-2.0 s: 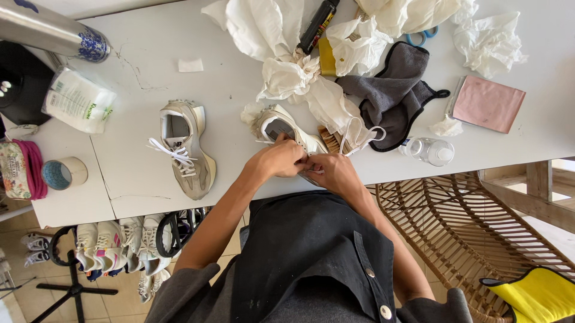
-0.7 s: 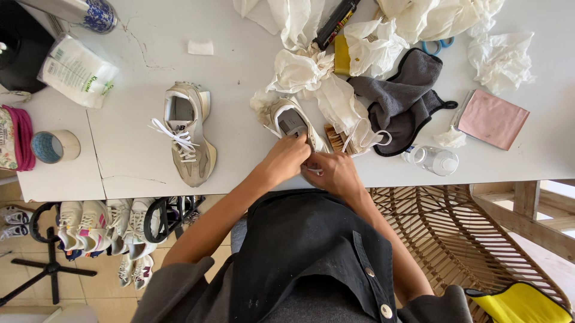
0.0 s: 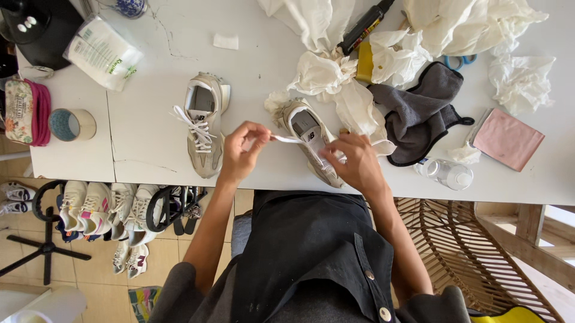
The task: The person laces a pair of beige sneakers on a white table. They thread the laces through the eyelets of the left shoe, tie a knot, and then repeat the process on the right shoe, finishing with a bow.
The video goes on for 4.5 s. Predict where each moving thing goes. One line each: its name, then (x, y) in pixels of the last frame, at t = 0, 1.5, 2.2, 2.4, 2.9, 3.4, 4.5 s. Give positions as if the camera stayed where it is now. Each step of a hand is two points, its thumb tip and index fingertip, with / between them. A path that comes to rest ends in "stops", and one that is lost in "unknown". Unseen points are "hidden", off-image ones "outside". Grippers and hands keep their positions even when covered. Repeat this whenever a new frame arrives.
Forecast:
white shoelace: (296, 142) (311, 157) (310, 161) (309, 163) (309, 165) (313, 168) (316, 164)
left hand: (270, 137)/(269, 135) (311, 165)/(306, 152) (310, 166)/(307, 155) (308, 166)/(305, 157) (310, 167)/(305, 154) (313, 170)/(310, 156) (299, 169)/(299, 160)
right hand: (321, 152)/(325, 154) (315, 161)/(319, 151) (312, 166)/(312, 165) (308, 170)/(311, 166) (308, 165)/(309, 170) (309, 169)/(313, 175) (319, 181)/(330, 144)

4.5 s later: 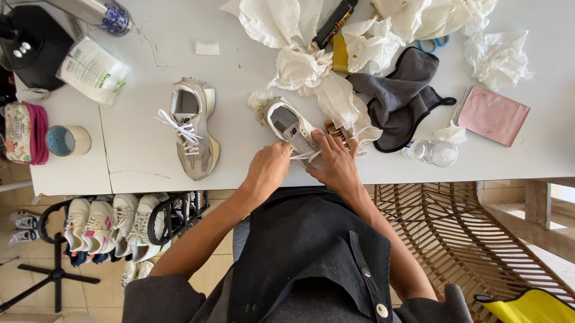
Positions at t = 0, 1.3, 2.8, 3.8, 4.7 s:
white shoelace: (304, 156) (313, 147) (323, 157) (320, 154) (298, 136)
left hand: (287, 162)/(286, 155) (297, 142)/(299, 143) (303, 143)/(297, 143) (306, 141)/(295, 139) (283, 118)/(280, 121)
right hand: (308, 173)/(314, 135) (318, 168)/(328, 149) (317, 170)/(328, 136) (317, 169)/(322, 141) (316, 164)/(319, 137)

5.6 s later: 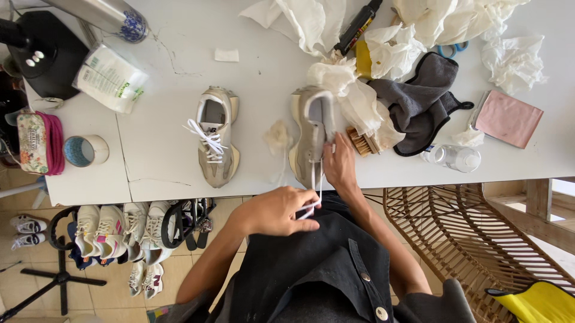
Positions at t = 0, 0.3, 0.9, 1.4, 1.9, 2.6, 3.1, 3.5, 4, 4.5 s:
beige sneaker, partly laced: (311, 136) (295, 155) (275, 134) (276, 127) (273, 152) stops
white shoelace: (316, 193) (278, 221) (251, 206) (271, 169) (272, 171) (274, 207) (201, 270) (192, 271) (188, 265) (275, 167)
left hand: (319, 228)/(314, 210) (271, 261)/(273, 242) (245, 248)/(245, 237) (270, 158)/(263, 159) (269, 176)/(268, 179) (237, 223)/(235, 230) (183, 238)/(185, 231) (188, 258)/(164, 232) (197, 250)/(166, 242) (283, 143)/(291, 130)
right hand: (326, 144)/(327, 142) (313, 163)/(311, 171) (283, 144)/(287, 135) (268, 167)/(276, 162) (279, 167)/(275, 163) (273, 223)/(262, 214) (239, 259)/(220, 263) (230, 202)/(216, 200) (218, 200)/(213, 191) (300, 141)/(300, 133)

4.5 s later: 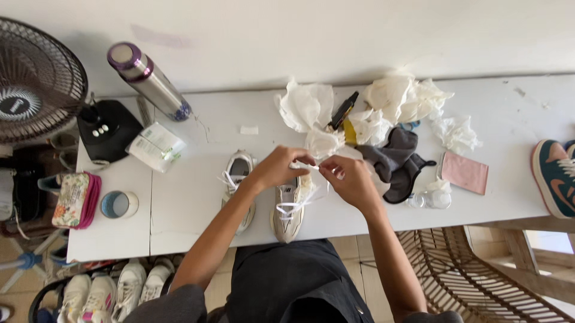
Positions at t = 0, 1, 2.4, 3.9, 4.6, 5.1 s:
beige sneaker, partly laced: (290, 205) (290, 205) (286, 193) (290, 198) stops
white shoelace: (304, 193) (299, 204) (292, 214) (299, 199) (311, 176) (312, 180)
left hand: (309, 175)/(314, 165) (283, 220)/(282, 215) (286, 225)/(282, 211) (300, 190)/(306, 193) (320, 155)/(317, 145) (319, 145)/(314, 134)
right hand: (323, 171)/(321, 167) (310, 202)/(315, 203) (290, 216)/(296, 217) (316, 200)/(311, 203) (329, 176)/(324, 151) (338, 147)/(335, 141)

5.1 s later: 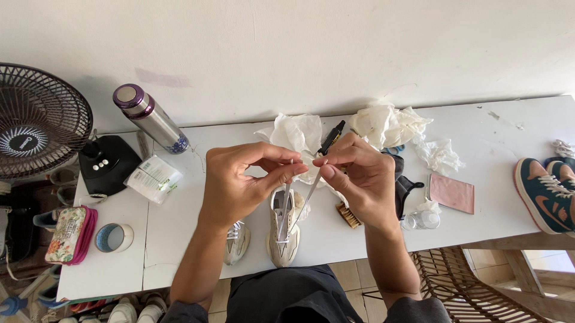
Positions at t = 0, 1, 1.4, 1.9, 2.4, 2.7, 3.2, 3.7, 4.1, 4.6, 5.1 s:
beige sneaker, partly laced: (284, 227) (284, 227) (283, 215) (284, 213) (285, 215) (286, 217) (285, 217) (284, 217) (285, 216) (287, 214) (286, 225)
white shoelace: (298, 197) (287, 207) (288, 215) (290, 210) (289, 213) (290, 221) (290, 212) (290, 216) (292, 215) (287, 219) (289, 222)
left hand: (302, 166)/(298, 156) (285, 195)/(285, 177) (284, 241)/(281, 238) (282, 240)/(278, 239) (278, 239)/(276, 239) (279, 238)/(277, 236) (279, 237)/(283, 226) (281, 251)/(285, 221) (285, 247)/(287, 216) (279, 260)/(277, 252) (272, 252)/(280, 256)
right hand: (321, 167)/(318, 163) (307, 193)/(303, 179) (286, 240)/(287, 231) (283, 239)/(281, 232) (281, 237)/(283, 236) (295, 240)/(299, 240) (286, 229)/(290, 221) (285, 232)/(287, 230) (295, 225)/(295, 226) (288, 236)/(290, 232) (299, 219)/(296, 225)

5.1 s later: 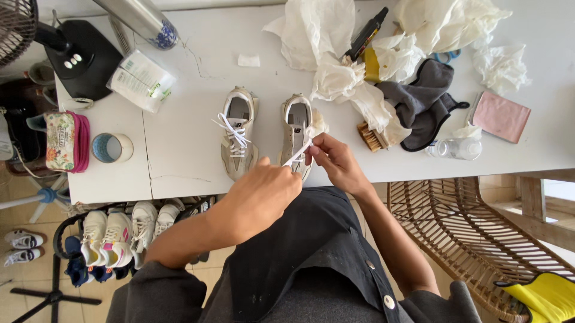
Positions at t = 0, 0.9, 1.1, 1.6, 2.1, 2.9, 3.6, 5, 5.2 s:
beige sneaker, partly laced: (297, 139) (297, 139) (297, 139) (297, 139) (297, 139) (294, 138) (295, 138) (282, 139) (281, 140)
white shoelace: (300, 153) (330, 146) (328, 150) (331, 160) (336, 186) (299, 153) (294, 161) (277, 166) (263, 178)
left hand: (279, 187)/(288, 191) (331, 127)/(337, 90) (343, 145)/(343, 82) (360, 152)/(345, 117) (325, 209)/(317, 194) (286, 161)/(285, 155) (281, 157)/(282, 156) (265, 170)/(265, 176) (249, 209)/(243, 219)
right hand: (312, 148)/(309, 154) (361, 106)/(354, 109) (362, 104)/(359, 103) (368, 112)/(370, 108) (371, 132)/(379, 124) (295, 155)/(299, 157) (290, 167)/(293, 157) (281, 169)/(283, 163) (283, 168)/(281, 161)

